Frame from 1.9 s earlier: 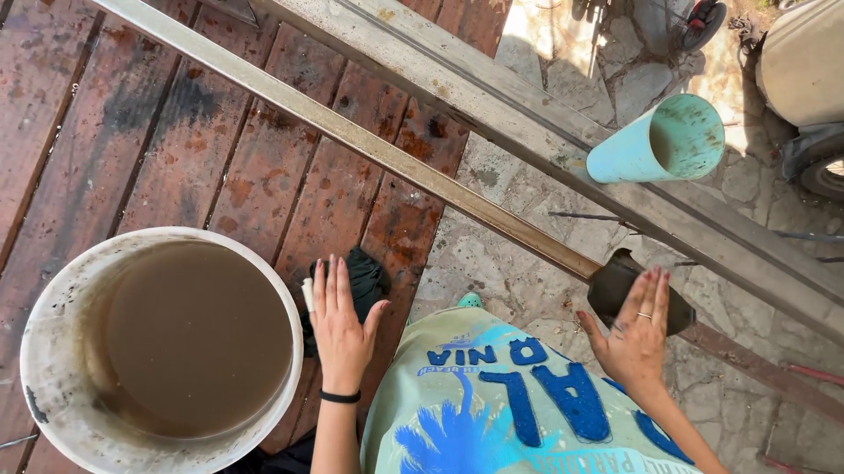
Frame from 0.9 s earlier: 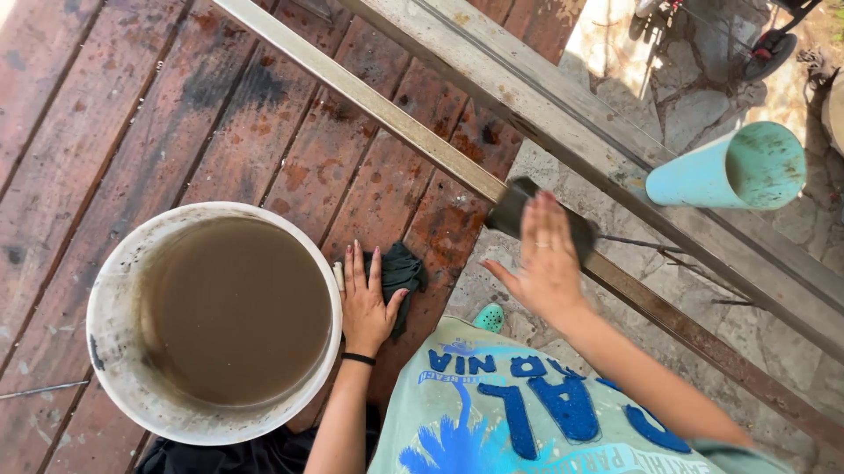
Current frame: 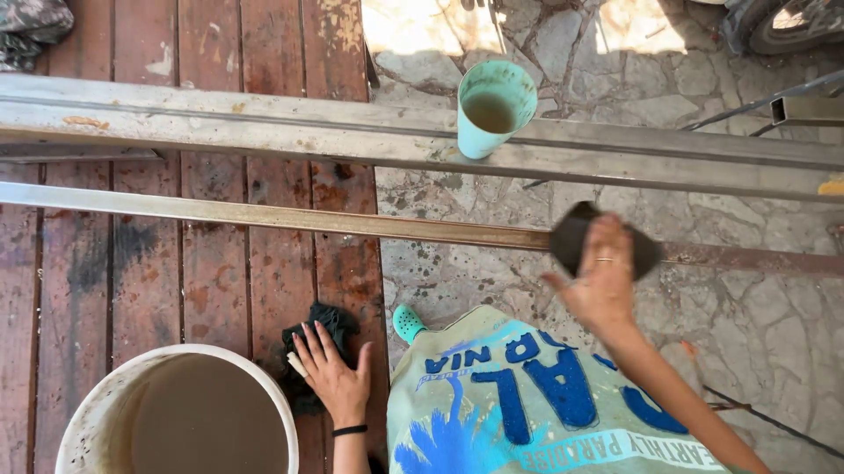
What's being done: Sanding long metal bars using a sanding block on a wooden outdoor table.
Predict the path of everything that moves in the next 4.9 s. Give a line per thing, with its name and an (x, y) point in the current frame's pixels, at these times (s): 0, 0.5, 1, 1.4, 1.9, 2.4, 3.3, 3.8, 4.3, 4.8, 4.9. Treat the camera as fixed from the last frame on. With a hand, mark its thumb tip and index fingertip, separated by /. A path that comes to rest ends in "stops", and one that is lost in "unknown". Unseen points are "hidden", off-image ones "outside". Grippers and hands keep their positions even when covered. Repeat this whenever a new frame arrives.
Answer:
dark sandpaper sheet: (604, 244) (613, 251) (619, 248) (617, 249) (618, 254) (570, 245) (505, 242) (545, 240) (486, 229) (441, 234) (462, 229)
dark green rag: (318, 349) (304, 379) (164, 213) (468, 225) (316, 197) (314, 193) (313, 210) stops
left hand: (360, 342)/(312, 324) (278, 395)/(289, 384) (177, 206)/(161, 180) (509, 252)/(498, 217) (278, 221)/(279, 192) (382, 217)/(369, 203) (351, 191)/(347, 208) (350, 188)/(349, 206) (355, 187)/(352, 203) stops
right hand: (535, 274)/(591, 218) (550, 273)/(600, 219) (568, 265)/(617, 217) (565, 267)/(619, 219) (574, 276)/(621, 226) (504, 286)/(550, 226) (435, 284)/(482, 214) (462, 287)/(512, 216) (414, 273)/(456, 198) (385, 296)/(406, 212) (402, 296)/(422, 212)

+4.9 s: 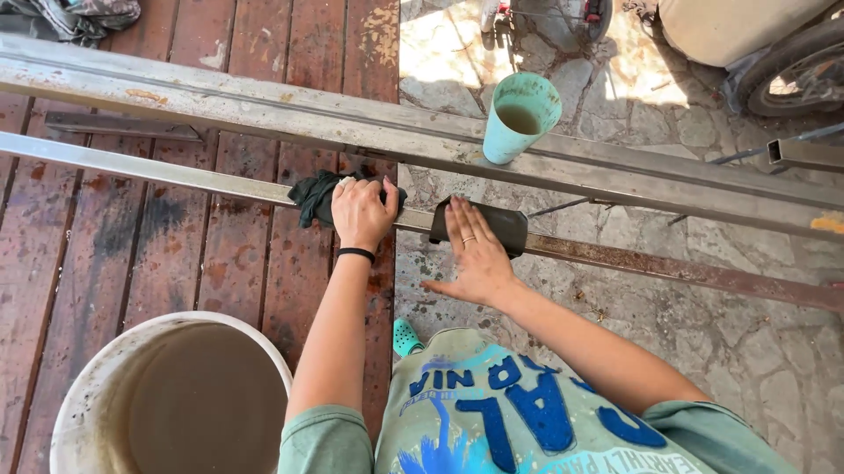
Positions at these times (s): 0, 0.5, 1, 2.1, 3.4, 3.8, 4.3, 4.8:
dark sandpaper sheet: (479, 226) (451, 230) (486, 230) (479, 227) (552, 258) (561, 245) (508, 243) (530, 234)
right hand: (416, 285)/(443, 208) (408, 286)/(428, 200) (431, 290)/(449, 210) (424, 285)/(442, 209) (477, 301)/(525, 231) (482, 291)/(534, 224) (446, 276)/(491, 209) (460, 272)/(508, 203)

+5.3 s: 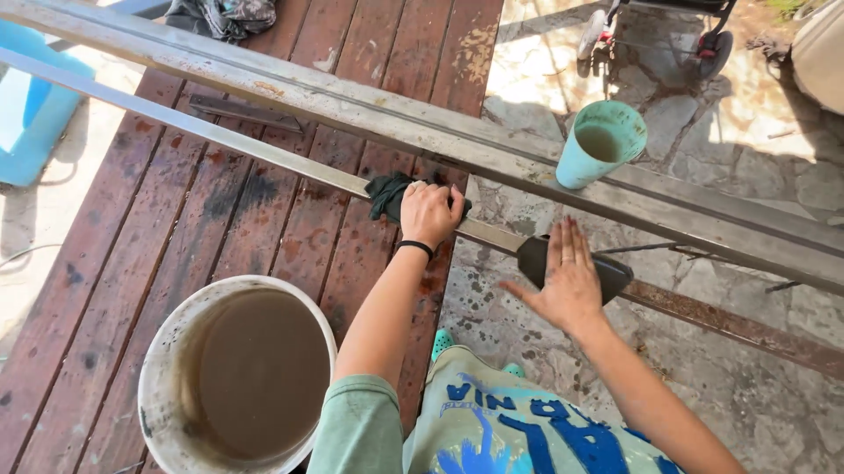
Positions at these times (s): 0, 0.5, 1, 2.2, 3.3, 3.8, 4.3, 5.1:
dark sandpaper sheet: (574, 270) (587, 265) (570, 266) (557, 260) (575, 269) (599, 292) (607, 275) (571, 279)
right hand: (502, 289)/(558, 228) (510, 291)/(564, 232) (503, 296)/(556, 234) (487, 291)/(541, 229) (507, 302)/(566, 238) (525, 328)/(581, 263) (526, 299)/(590, 241) (507, 299)/(571, 244)

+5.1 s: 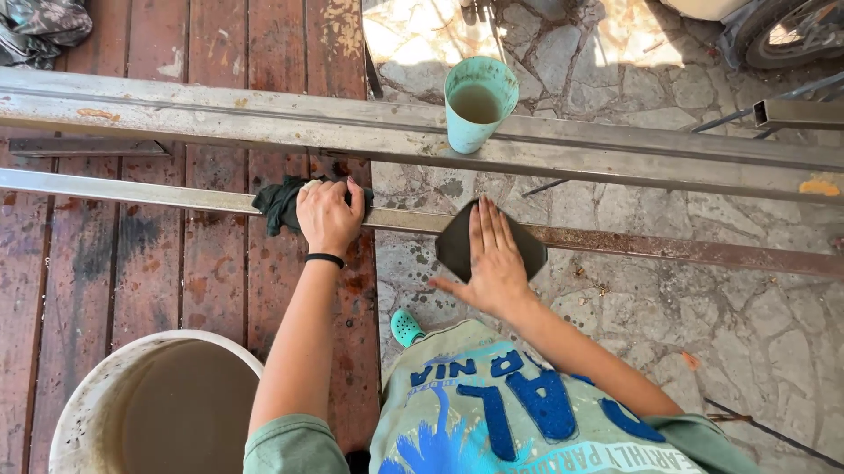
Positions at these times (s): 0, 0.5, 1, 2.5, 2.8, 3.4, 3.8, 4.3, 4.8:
dark sandpaper sheet: (489, 242) (543, 247) (503, 231) (583, 237) (496, 238) (533, 227) (506, 232) (522, 239) (515, 228)
right hand: (433, 279)/(482, 206) (471, 286)/(523, 219) (446, 275)/(498, 203) (530, 286)/(551, 214) (434, 303)/(473, 226) (465, 252)/(520, 196) (442, 256)/(494, 194) (448, 305)/(490, 229) (446, 279)/(493, 205)

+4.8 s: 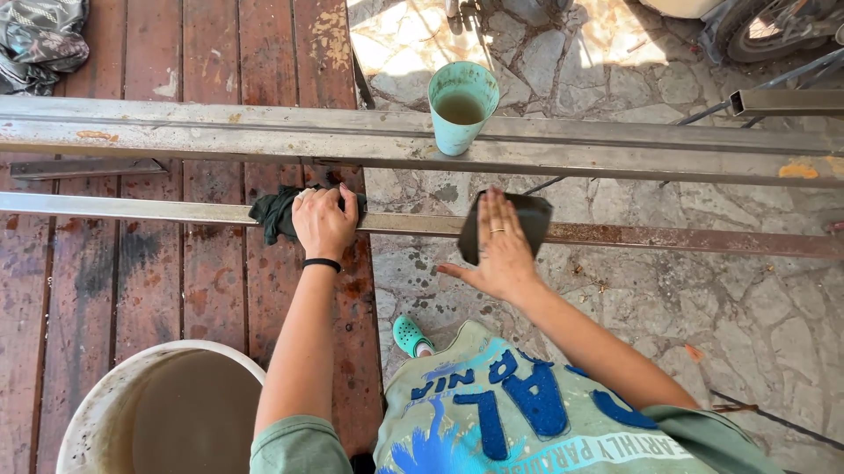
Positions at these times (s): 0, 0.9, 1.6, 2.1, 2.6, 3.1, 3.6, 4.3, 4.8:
dark sandpaper sheet: (505, 228) (448, 229) (545, 230) (521, 247) (541, 224) (496, 231) (521, 239) (533, 241) (536, 222)
right hand: (441, 280)/(483, 206) (392, 292)/(423, 217) (470, 269)/(526, 213) (454, 292)/(503, 224) (463, 278)/(511, 211) (435, 281)/(482, 207) (454, 297)/(495, 224) (467, 287)/(509, 227) (466, 256)/(521, 203)

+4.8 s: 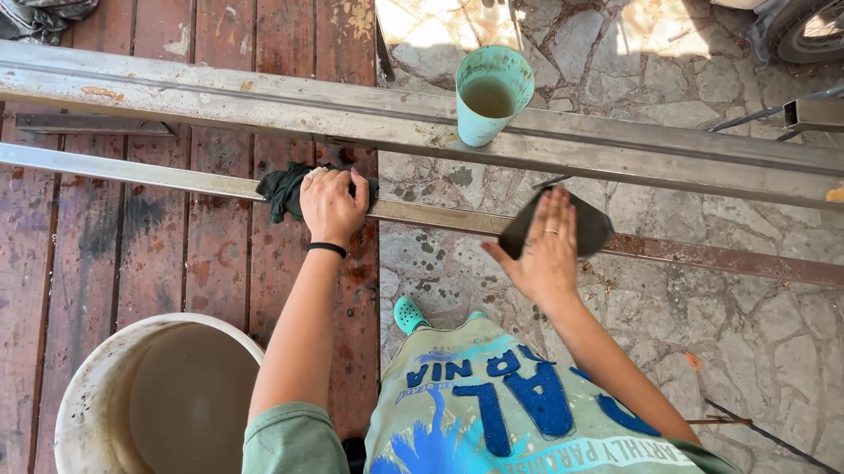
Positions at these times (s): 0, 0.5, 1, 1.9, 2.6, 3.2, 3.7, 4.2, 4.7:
dark sandpaper sheet: (555, 224) (508, 238) (546, 233) (576, 227) (538, 231) (589, 131) (540, 46) (530, 36) (486, 79)
dark green rag: (310, 191) (310, 191) (309, 195) (311, 191) (320, 194) (324, 194) stops
left hand: (353, 173)/(350, 190) (353, 173)/(351, 190) (353, 174)/(350, 191) (353, 174)/(351, 191) (349, 233)/(339, 175) (354, 228)/(340, 182) stops
right hand: (478, 253)/(541, 201) (437, 280)/(498, 211) (463, 277)/(522, 212) (486, 264)/(553, 207) (488, 264)/(512, 209) (583, 157)/(610, 109) (548, 55)/(575, 4) (540, 50)/(567, 14) (510, 102)/(498, 70)

